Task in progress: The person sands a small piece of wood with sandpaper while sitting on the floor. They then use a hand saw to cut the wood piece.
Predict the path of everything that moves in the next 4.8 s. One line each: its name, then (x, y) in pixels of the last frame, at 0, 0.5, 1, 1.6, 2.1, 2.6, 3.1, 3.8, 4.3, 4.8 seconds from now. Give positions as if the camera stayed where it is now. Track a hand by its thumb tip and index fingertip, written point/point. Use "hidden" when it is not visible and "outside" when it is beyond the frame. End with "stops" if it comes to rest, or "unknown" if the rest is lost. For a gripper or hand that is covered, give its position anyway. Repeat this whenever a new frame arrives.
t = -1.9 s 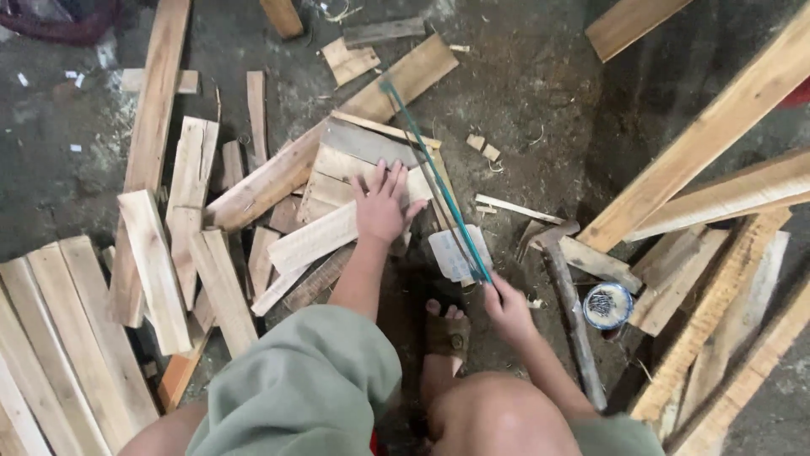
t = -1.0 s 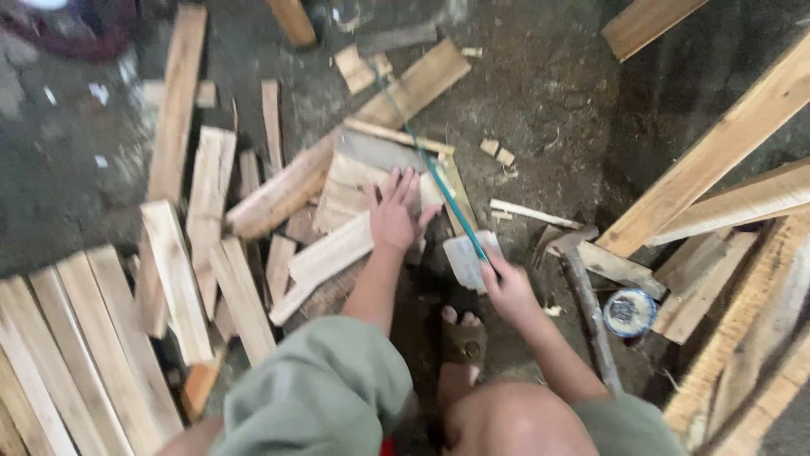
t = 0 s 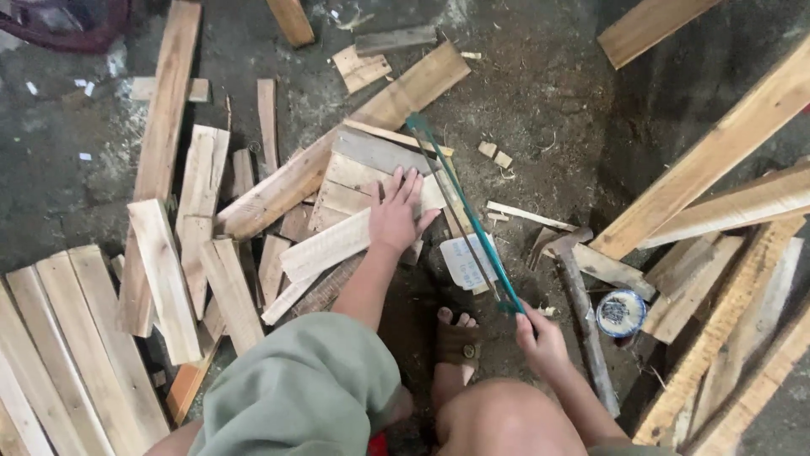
teal hacksaw: (466, 213) (427, 143) (458, 190) (432, 151) (455, 202) (437, 154) (462, 204) (449, 176) (456, 177) (474, 219)
right hand: (520, 321)/(516, 303) (477, 250)/(471, 240) (524, 298)/(518, 304) (476, 259)/(472, 246) (498, 318)/(497, 300) (482, 265)/(483, 247) (509, 313)/(505, 294) (486, 294)/(486, 276) (498, 291)/(497, 272) (522, 329)/(521, 311)

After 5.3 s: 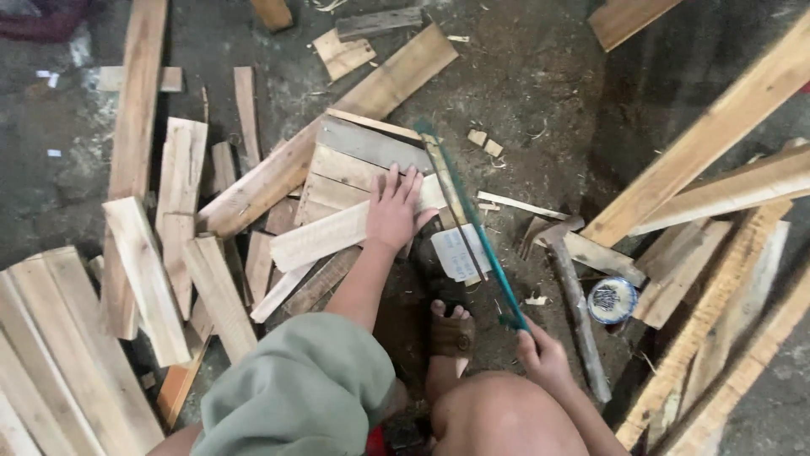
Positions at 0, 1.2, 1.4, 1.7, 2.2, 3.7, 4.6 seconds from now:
teal hacksaw: (468, 225) (426, 143) (454, 149) (433, 144) (457, 158) (434, 144) (463, 186)
left hand: (435, 209)/(413, 172) (433, 209)/(414, 172) (435, 214)/(419, 176) (438, 210)/(418, 174) (435, 224)/(431, 181) (437, 215)/(417, 176) (438, 205)/(420, 162)
right hand: (520, 335)/(517, 314) (480, 266)/(477, 246) (479, 257)/(469, 259) (472, 258)/(468, 243) (462, 281)/(453, 270) (462, 267)/(465, 251) (507, 304)/(504, 285)

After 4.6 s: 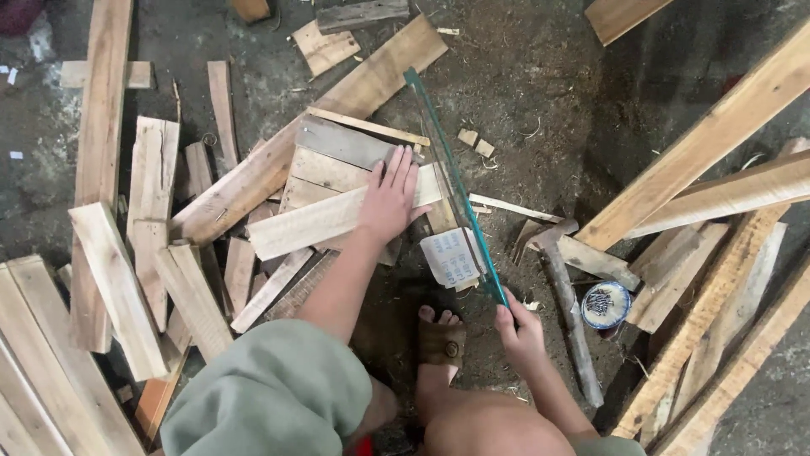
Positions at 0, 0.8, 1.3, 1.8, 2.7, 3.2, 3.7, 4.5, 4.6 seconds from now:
teal hacksaw: (457, 187) (444, 123) (439, 124) (440, 122) (453, 165) (459, 192) (458, 129) (449, 158) (443, 138)
short pale wooden plank: (347, 213) (351, 205) (352, 202) (351, 201) (349, 197) (347, 197) (351, 192) (350, 203) (351, 202)
left hand: (431, 208)/(413, 163) (430, 189)/(412, 149) (428, 195)/(413, 148) (426, 195)/(414, 150) (427, 193)/(413, 151) (427, 194)/(412, 151) (426, 206)/(418, 160) (428, 197)/(415, 156) (428, 198)/(415, 156)
right hand: (501, 311)/(499, 290) (485, 251)/(479, 235) (478, 250)/(475, 232) (471, 251)/(469, 237) (486, 291)/(480, 275) (493, 317)/(489, 299) (475, 252)/(462, 267) (479, 284)/(476, 266) (472, 262)/(469, 246)

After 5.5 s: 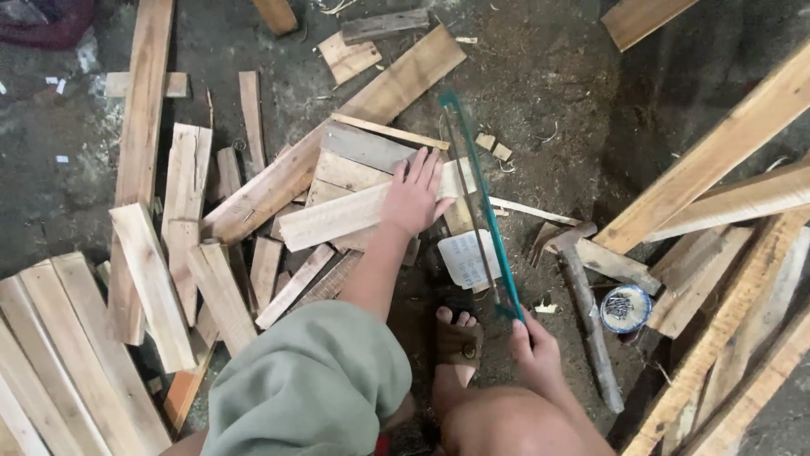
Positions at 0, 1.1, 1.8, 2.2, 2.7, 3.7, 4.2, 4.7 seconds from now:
teal hacksaw: (482, 205) (471, 153) (477, 162) (478, 181) (469, 141) (463, 187) (461, 147) (449, 113)
right hand: (517, 323)/(512, 303) (502, 284)/(501, 265) (495, 290)/(493, 270) (513, 305)/(510, 288) (507, 251)/(494, 254) (497, 306)/(497, 285) (497, 263)/(495, 247) (479, 228)/(479, 212)

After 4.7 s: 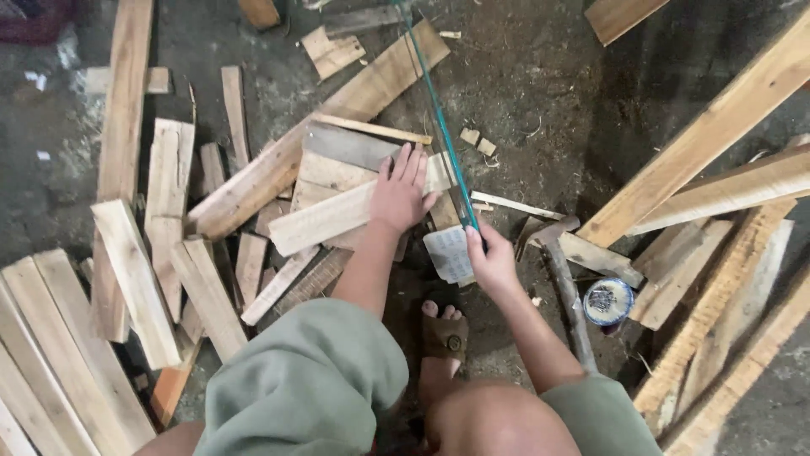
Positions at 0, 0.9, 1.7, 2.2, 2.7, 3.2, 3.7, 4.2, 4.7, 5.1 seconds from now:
teal hacksaw: (440, 117) (447, 129) (474, 202) (471, 149) (481, 210) (483, 152) (476, 220) (480, 161) (481, 224) (464, 165)
left hand: (438, 195)/(423, 156) (440, 196)/(424, 155) (441, 198)/(427, 157) (446, 212)/(439, 169) (449, 203)/(437, 160) (448, 215)/(441, 169) (448, 205)/(441, 167) (447, 214)/(443, 174) (448, 204)/(438, 165) (446, 204)/(438, 165)
right hand: (471, 232)/(471, 215) (482, 252)/(481, 235) (508, 320)/(502, 306) (492, 273)/(488, 254) (510, 329)/(509, 310) (493, 279)/(487, 261) (506, 341)/(505, 318) (495, 287)/(488, 266) (501, 344)/(499, 323) (496, 294)/(495, 273)

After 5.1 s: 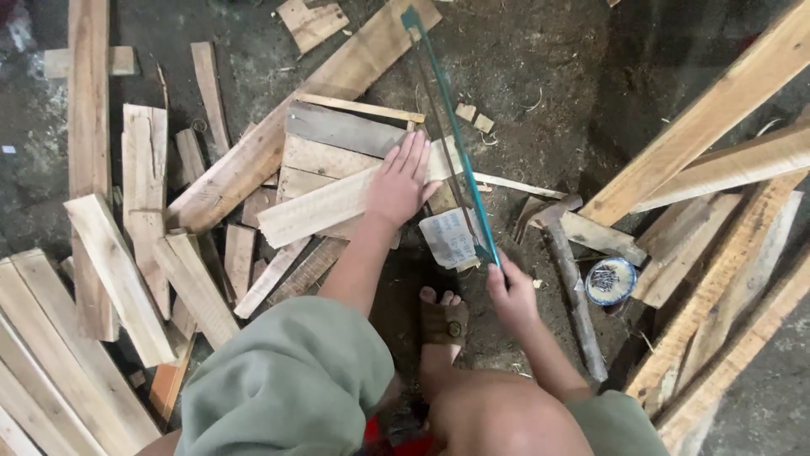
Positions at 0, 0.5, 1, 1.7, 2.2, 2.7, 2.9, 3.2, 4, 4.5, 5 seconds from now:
teal hacksaw: (456, 139) (466, 196) (467, 191) (472, 183) (471, 189) (468, 186) (473, 176) (469, 161) (496, 146) (506, 134) (467, 128)
left hand: (438, 181)/(428, 140) (440, 177)/(428, 139) (438, 177)/(426, 139) (437, 175)/(423, 136) (438, 180)/(422, 135) (419, 175)/(423, 137) (421, 173)/(423, 141) (415, 163)/(418, 142) (421, 159)/(414, 141) (423, 162)/(420, 139) (431, 179)/(419, 140)
right hand: (492, 273)/(491, 252) (504, 312)/(505, 292) (508, 310)/(508, 289) (521, 301)/(517, 285) (521, 306)/(520, 285) (511, 303)/(511, 284) (514, 303)/(510, 284) (514, 299)/(510, 277) (521, 302)/(513, 290) (529, 286)/(521, 263) (505, 265)/(498, 245)

